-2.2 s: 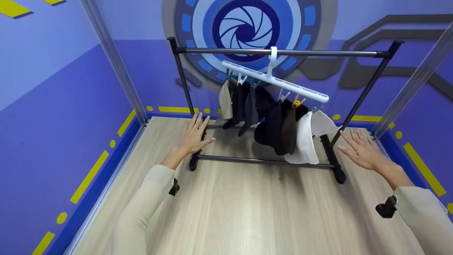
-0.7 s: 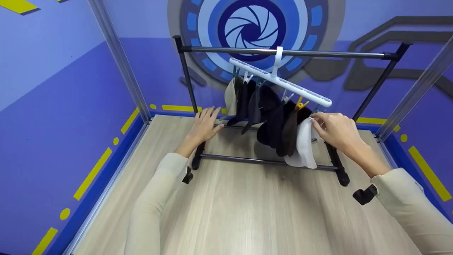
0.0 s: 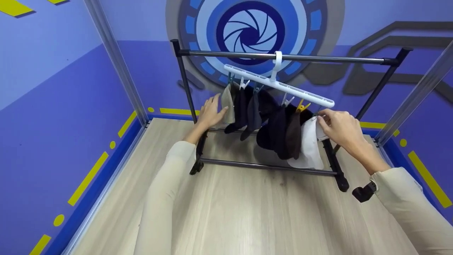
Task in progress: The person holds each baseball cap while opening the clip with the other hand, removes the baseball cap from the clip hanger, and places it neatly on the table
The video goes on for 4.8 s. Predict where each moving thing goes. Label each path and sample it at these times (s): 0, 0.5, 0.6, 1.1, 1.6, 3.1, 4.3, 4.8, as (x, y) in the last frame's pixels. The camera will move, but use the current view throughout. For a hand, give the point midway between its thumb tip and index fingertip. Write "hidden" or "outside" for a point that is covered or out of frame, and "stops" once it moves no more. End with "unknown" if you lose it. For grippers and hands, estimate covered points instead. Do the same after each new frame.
beige baseball cap: (228, 103) (228, 103) (228, 103) (228, 103) (228, 103) (227, 138) (239, 158) (247, 169)
left hand: (227, 102) (228, 84) (228, 84) (225, 88) (223, 93) (231, 105) (227, 98) (223, 98)
right hand: (319, 119) (320, 117) (320, 117) (302, 120) (268, 126) (226, 126) (232, 144) (240, 151)

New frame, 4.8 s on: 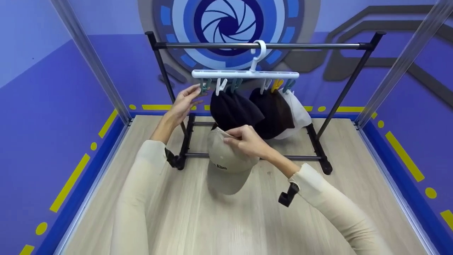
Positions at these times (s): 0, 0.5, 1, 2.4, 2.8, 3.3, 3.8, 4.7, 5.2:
beige baseball cap: (229, 160) (249, 168) (283, 170) (309, 175) (317, 175) stops
left hand: (206, 90) (194, 101) (193, 113) (186, 122) (186, 123) (188, 122) (206, 99) (224, 80) (224, 79)
right hand: (225, 142) (247, 148) (280, 147) (330, 162) (338, 164) (340, 162) (334, 150) (297, 143) (294, 133)

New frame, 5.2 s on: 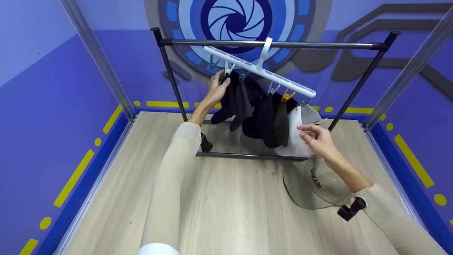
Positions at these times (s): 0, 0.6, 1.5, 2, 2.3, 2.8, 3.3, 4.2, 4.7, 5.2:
black cap with R logo: (226, 101) (226, 101) (227, 121) (228, 128) (226, 126) (227, 127) (229, 129) (235, 155) (246, 165) (258, 167)
left hand: (230, 77) (225, 82) (223, 87) (225, 90) (228, 87) (233, 86) (230, 86) (225, 83) (211, 92) (204, 108)
right hand: (301, 135) (265, 132) (243, 113) (238, 106) (235, 107) (234, 108) (231, 112) (234, 135) (243, 141) (255, 141)

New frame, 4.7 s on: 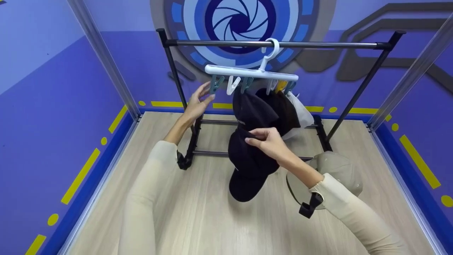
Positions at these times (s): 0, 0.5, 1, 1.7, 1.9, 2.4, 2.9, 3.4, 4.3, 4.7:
black cap with R logo: (250, 163) (263, 165) (275, 169) (292, 172) (292, 175) (297, 175) (299, 177) (298, 177) stops
left hand: (215, 92) (208, 108) (205, 118) (206, 121) (207, 121) (206, 124) (206, 125) (208, 125) (232, 89) (235, 84)
right hand: (247, 141) (259, 141) (272, 146) (303, 150) (307, 154) (316, 161) (322, 164) (322, 160) (298, 136) (280, 130)

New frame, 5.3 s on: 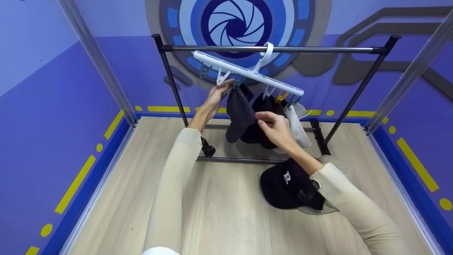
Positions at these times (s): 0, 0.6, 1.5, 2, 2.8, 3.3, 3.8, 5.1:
dark gray Colorado cap: (239, 114) (239, 121) (243, 124) (242, 126) (255, 153) (256, 161) (261, 175) (266, 182)
left hand: (234, 85) (237, 85) (245, 85) (243, 84) (238, 84) (231, 87) (220, 93) (214, 127)
right hand: (259, 121) (251, 108) (245, 107) (242, 109) (250, 127) (257, 140) (260, 149) (288, 163)

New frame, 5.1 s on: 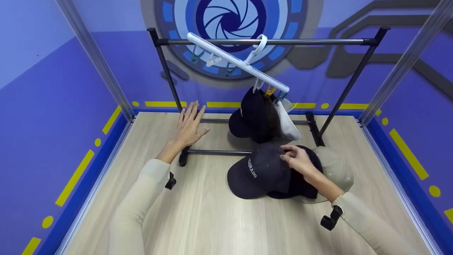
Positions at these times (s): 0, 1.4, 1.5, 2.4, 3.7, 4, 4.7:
white clip hanger: (244, 65) (246, 66) (248, 67) (257, 65) (258, 67) stops
left hand: (211, 120) (201, 53) (203, 53) (222, 69) (275, 81) (275, 82) (269, 83)
right hand: (283, 154) (289, 149) (289, 147) (288, 139) (276, 103) (270, 103) (267, 107)

